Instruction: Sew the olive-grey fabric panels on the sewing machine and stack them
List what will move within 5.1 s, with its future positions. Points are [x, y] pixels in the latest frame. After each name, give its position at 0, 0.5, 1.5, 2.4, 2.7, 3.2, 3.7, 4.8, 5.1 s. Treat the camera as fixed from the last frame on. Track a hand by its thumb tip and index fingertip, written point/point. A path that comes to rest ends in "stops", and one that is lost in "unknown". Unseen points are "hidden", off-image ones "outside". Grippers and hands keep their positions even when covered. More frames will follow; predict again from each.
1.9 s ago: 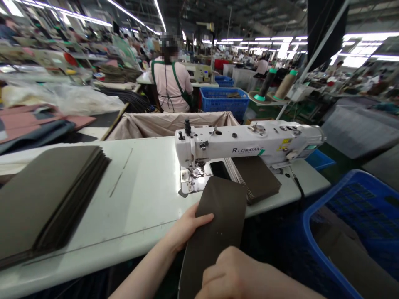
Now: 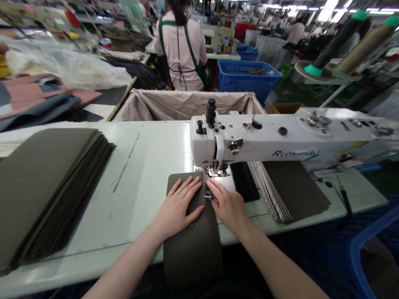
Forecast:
olive-grey fabric panel: [191, 229] [190, 227] [189, 203] [186, 167] [185, 160] [183, 151] [183, 150] [183, 149] [179, 155]
small thread snips: [210, 198] [210, 198] [210, 197] [210, 198] [210, 197] [211, 198] [211, 198] [211, 197] [227, 225]
left hand: [203, 206]/[204, 184] [201, 204]/[205, 185] [196, 202]/[204, 190] [196, 202]/[203, 187] [197, 202]/[203, 187] [197, 200]/[203, 183] [198, 200]/[203, 182] [199, 199]/[196, 176] [191, 189]/[185, 171]

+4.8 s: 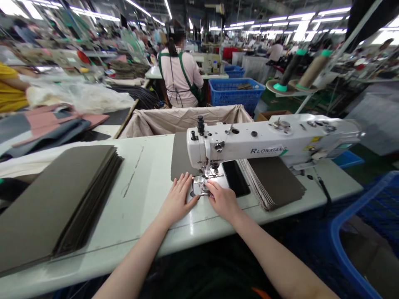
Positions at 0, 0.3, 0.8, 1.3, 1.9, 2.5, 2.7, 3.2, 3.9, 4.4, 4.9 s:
olive-grey fabric panel: [181, 155] [179, 160] [156, 221] [181, 227] [172, 227] [171, 228] [171, 227] [171, 225] [90, 202] [71, 196] [73, 194]
small thread snips: [208, 194] [222, 216] [256, 266] [251, 243] [247, 252] [234, 235] [233, 235] [244, 233] [260, 250] hidden hidden
left hand: [197, 196]/[194, 177] [190, 188]/[184, 174] [141, 238]/[154, 216] [196, 234]/[201, 217] [225, 233]/[225, 234] [225, 237]/[226, 236] [225, 237]/[226, 236] [200, 239]/[198, 234] [40, 210]/[47, 203] [34, 184]/[16, 190] [91, 201]/[67, 179]
right hand: [212, 196]/[206, 184] [211, 197]/[206, 185] [248, 261]/[241, 263] [250, 247]/[249, 248] [246, 252]/[239, 237] [236, 241]/[239, 243] [235, 241]/[238, 243] [241, 240]/[240, 227] [261, 249]/[250, 233] [282, 216]/[279, 195] [292, 211]/[280, 198]

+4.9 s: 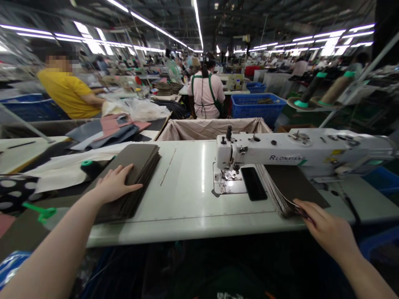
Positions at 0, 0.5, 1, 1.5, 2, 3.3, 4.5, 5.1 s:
olive-grey fabric panel: [127, 178] [118, 180] stops
olive-grey fabric panel: [295, 187] [228, 230] [211, 229] [213, 221] [213, 219] [211, 211] [208, 181] [208, 167]
left hand: [143, 183]/[130, 165] [223, 212]/[214, 190] [211, 209]/[212, 192] [219, 202]/[221, 184] [219, 202]/[220, 184] unknown
right hand: [309, 217]/[296, 202] [219, 294]/[211, 289] [226, 192]/[222, 181] stops

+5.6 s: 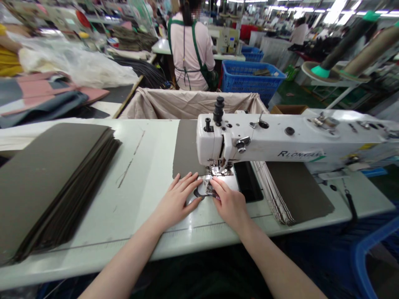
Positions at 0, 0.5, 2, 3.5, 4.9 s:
olive-grey fabric panel: [188, 150] hidden [179, 184] [183, 244] hidden
small thread snips: [214, 195] [213, 196] hidden [245, 244] [295, 251]
right hand: [216, 196]/[210, 181] [216, 196]/[210, 181] [217, 197]/[211, 183] [248, 253]/[249, 257] [289, 253]/[283, 228]

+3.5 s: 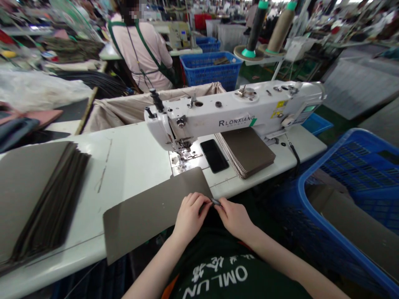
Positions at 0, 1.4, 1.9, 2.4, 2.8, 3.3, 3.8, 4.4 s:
olive-grey fabric panel: [157, 209] hidden hidden [12, 199] stops
olive-grey fabric panel: [248, 149] [248, 149] [248, 149] [248, 147] [187, 223] [174, 212] [173, 202] [173, 203]
small thread snips: [216, 202] [242, 190] hidden hidden hidden hidden [186, 175] [186, 176]
right hand: [218, 207]/[220, 210] [238, 193]/[235, 179] unknown

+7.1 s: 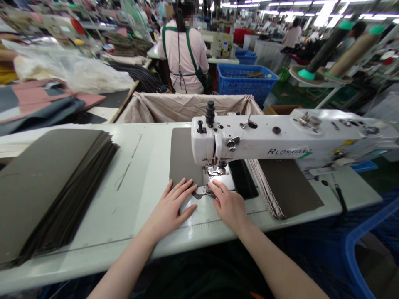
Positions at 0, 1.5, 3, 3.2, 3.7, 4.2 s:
olive-grey fabric panel: [185, 158] [184, 149] [177, 224] [181, 221] stops
small thread snips: [211, 195] [212, 195] [248, 243] [247, 250] [242, 238] [251, 247]
left hand: [195, 206]/[199, 186] [193, 203]/[195, 184] [170, 222]/[184, 209] [176, 220]/[190, 208] [176, 221]/[189, 209] [173, 211]/[174, 196]
right hand: [217, 198]/[210, 183] [217, 198]/[211, 184] [246, 249]/[246, 247] [248, 258]/[248, 258] [242, 245]/[243, 246] [248, 252]/[246, 231]

